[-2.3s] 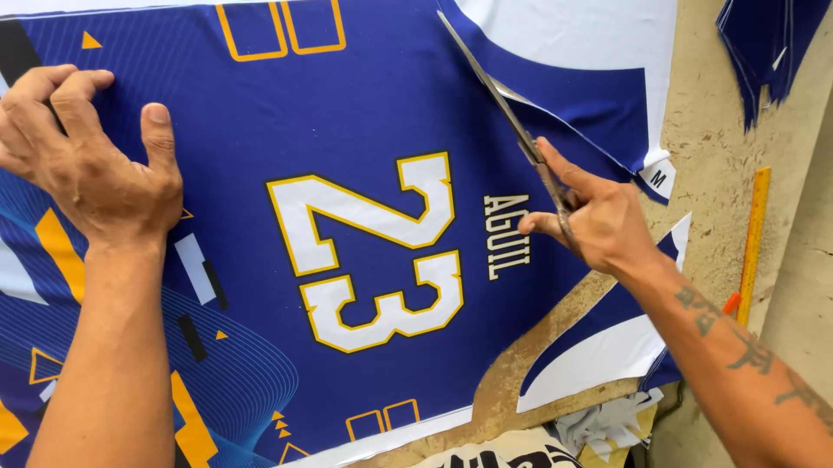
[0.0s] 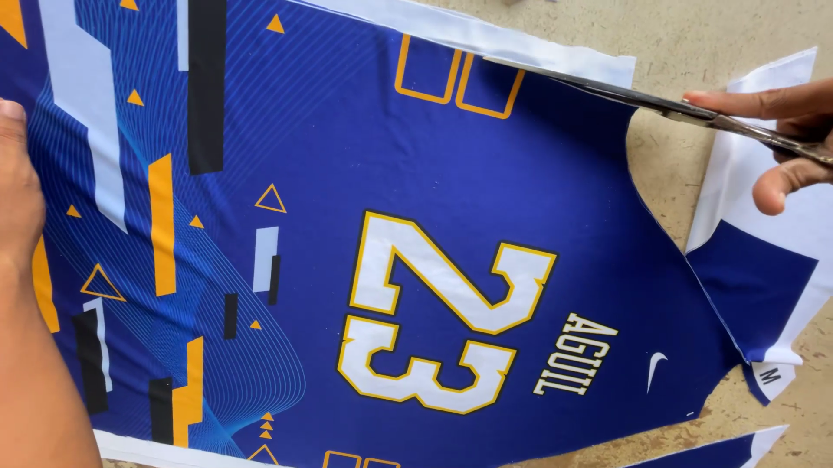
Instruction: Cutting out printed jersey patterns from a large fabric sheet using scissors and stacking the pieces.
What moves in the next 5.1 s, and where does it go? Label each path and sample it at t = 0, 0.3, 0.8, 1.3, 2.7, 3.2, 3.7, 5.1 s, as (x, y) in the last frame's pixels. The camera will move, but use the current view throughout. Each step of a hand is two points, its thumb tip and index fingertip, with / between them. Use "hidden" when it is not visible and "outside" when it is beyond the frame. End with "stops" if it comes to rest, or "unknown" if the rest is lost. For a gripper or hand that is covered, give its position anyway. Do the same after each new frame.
large metal scissors: (696, 116) (654, 105) (639, 103) (591, 75) (372, 20) outside outside outside
blue number 23 jersey panel: (325, 241) (313, 239) (310, 239) (291, 245) (242, 264) (228, 262) (211, 259) (323, 318)
left hand: (9, 103)/(23, 111) (32, 113)/(22, 106) (22, 119)/(20, 111) (11, 117)/(15, 112) (12, 123)/(5, 115) (5, 122)/(0, 114) (5, 119)/outside (213, 294)/(184, 276)
right hand: (766, 193)/(695, 95) (718, 195)/(652, 90) (707, 186)/(639, 87) (661, 154)/(599, 79) (405, 90)/(383, 1) (320, 70)/outside (251, 45)/outside outside

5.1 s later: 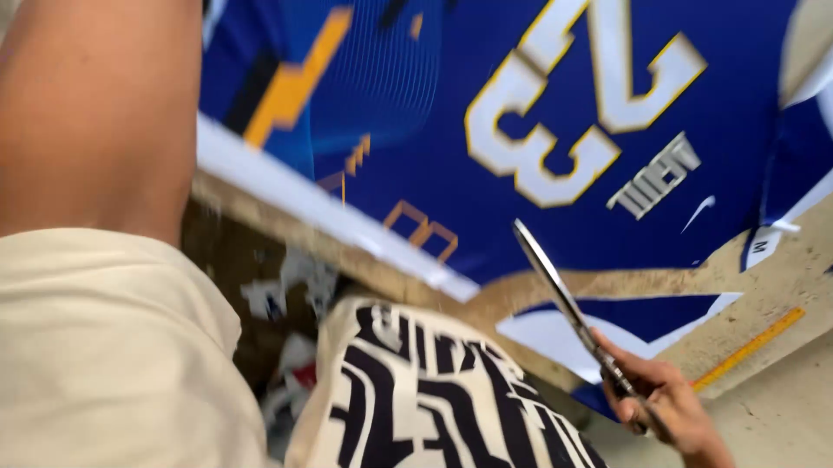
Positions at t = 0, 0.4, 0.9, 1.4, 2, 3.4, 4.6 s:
large metal scissors: (586, 335) (585, 344) (546, 314) (526, 303) (471, 261) (329, 179) (215, 138)
blue number 23 jersey panel: (449, 78) (550, 240) stops
left hand: (341, 3)/outside (446, 283)/(378, 245) (466, 279)/(395, 246) (471, 282)/(388, 242) (460, 288)/(390, 244) (268, 156)/(153, 88) (242, 177)/(135, 116)
right hand: (619, 406)/(596, 330) (605, 412)/(590, 348) (563, 380)/(545, 314) (526, 363)/(521, 299) (479, 335)/(477, 273) (301, 242)/(319, 169) (190, 201)/(213, 125)

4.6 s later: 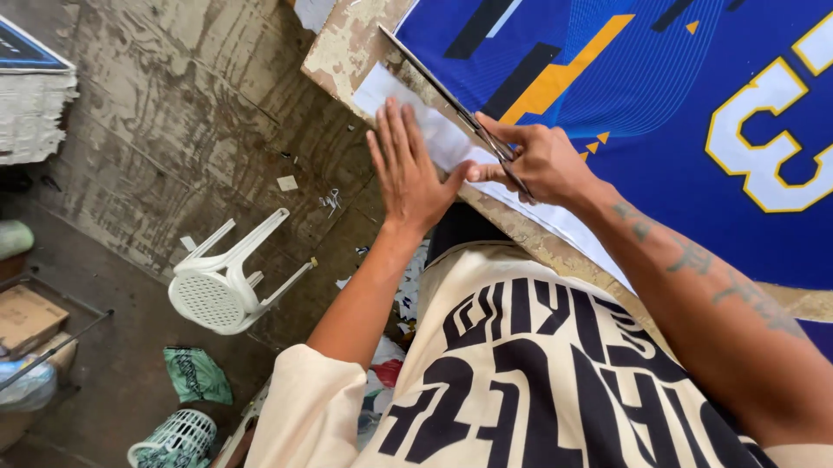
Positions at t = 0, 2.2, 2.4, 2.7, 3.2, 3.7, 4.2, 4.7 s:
large metal scissors: (475, 127) hidden hidden outside stops
long white fabric edge strip: hidden outside (690, 4) hidden hidden hidden hidden hidden
curved blue and white fabric offcut: outside outside outside outside outside (815, 367) (810, 363) (809, 363)
left hand: (478, 164)/(406, 106) outside (687, 59)/(698, 7) (510, 98)/(503, 70) (711, 320)/(731, 287) (715, 329)/(730, 304) (720, 334)/(731, 308) (725, 334)/(745, 310)

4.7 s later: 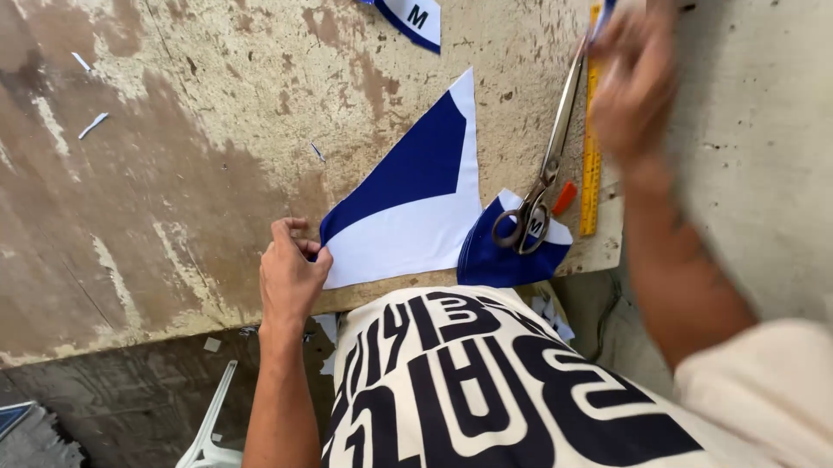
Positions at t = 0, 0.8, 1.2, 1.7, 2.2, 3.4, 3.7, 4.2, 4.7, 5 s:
curved blue and white fabric offcut: (410, 202) (298, 225) stops
small blue fabric template piece: hidden (375, 219) (338, 259) (342, 188) (347, 176) stops
left hand: (323, 250)/(302, 224) (322, 230)/(331, 196) (302, 234)/(327, 215) (311, 194)/(293, 170) (296, 184)/(278, 169) (264, 184)/(252, 185) (262, 204)/(251, 190) (247, 192)/(245, 183) (254, 216)/(255, 187) (276, 217)/(256, 190)

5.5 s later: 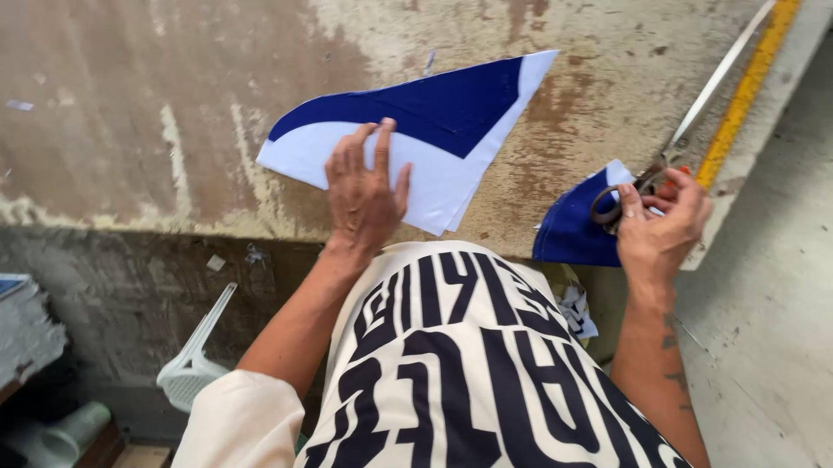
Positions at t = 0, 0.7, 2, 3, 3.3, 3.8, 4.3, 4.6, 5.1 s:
large metal scissors: (673, 149) (722, 184) (570, 192) (517, 149) (505, 136) (487, 122) (505, 162) (653, 154) (516, 272)
curved blue and white fabric offcut: (416, 140) (415, 147) (418, 147) (407, 150) (397, 147) (399, 143) (374, 192) (521, 236) hidden
left hand: (411, 163)/(384, 121) (400, 125)/(358, 96) (456, 194)/(393, 153) (464, 191)/(370, 153) (463, 191)/(369, 153) (464, 194)/(370, 153) (412, 215)/(391, 201) (520, 250)/(517, 227) (446, 211)/(444, 140)
right hand: (621, 187)/(660, 169) (709, 261)/(741, 195) (595, 242)/(577, 187) (535, 200)/(525, 142) (531, 186)/(518, 127) (518, 186)/(491, 111) (548, 211)/(509, 132) (633, 214)/(665, 135) (480, 306)/(528, 275)

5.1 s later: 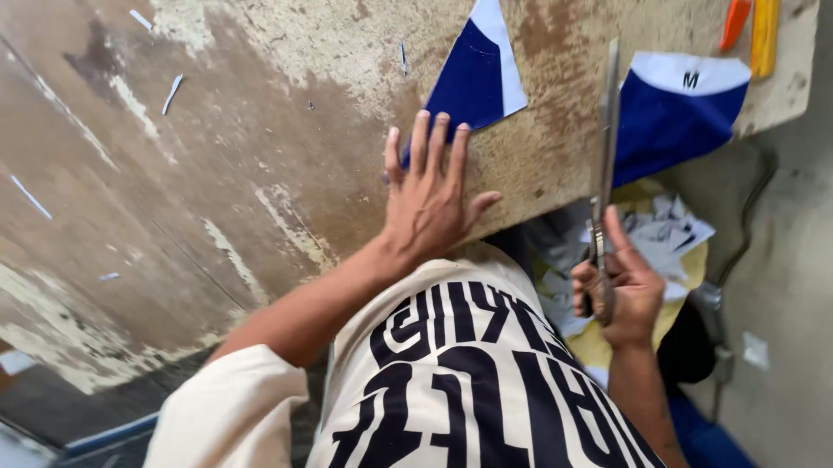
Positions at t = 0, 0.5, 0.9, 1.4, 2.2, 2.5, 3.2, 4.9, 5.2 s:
large metal scissors: (600, 214) (502, 255) (503, 241) (501, 216) (655, 97) (647, 99) (580, 138) (612, 33) (612, 33)
small blue fabric template piece: (461, 85) (476, 112) (480, 113) (481, 107) (482, 105) (480, 99) (478, 103) hidden hidden
triangular blue fabric cutout: (471, 81) (484, 109) (487, 110) (488, 103) (488, 100) (487, 93) (486, 97) hidden hidden
left hand: (495, 189)/(459, 121) (453, 142)/(465, 102) (456, 138)/(469, 101) (459, 137)/(469, 99) (460, 140)/(470, 107) (460, 136)/(471, 103) (456, 135)/(466, 100) outside outside
right hand: (577, 267)/(613, 211) (502, 308)/(515, 262) (486, 276)/(515, 231) (482, 242)/(514, 199) (697, 148)/(643, 79) (688, 156)/(634, 85) (608, 194)/(600, 160) outside outside

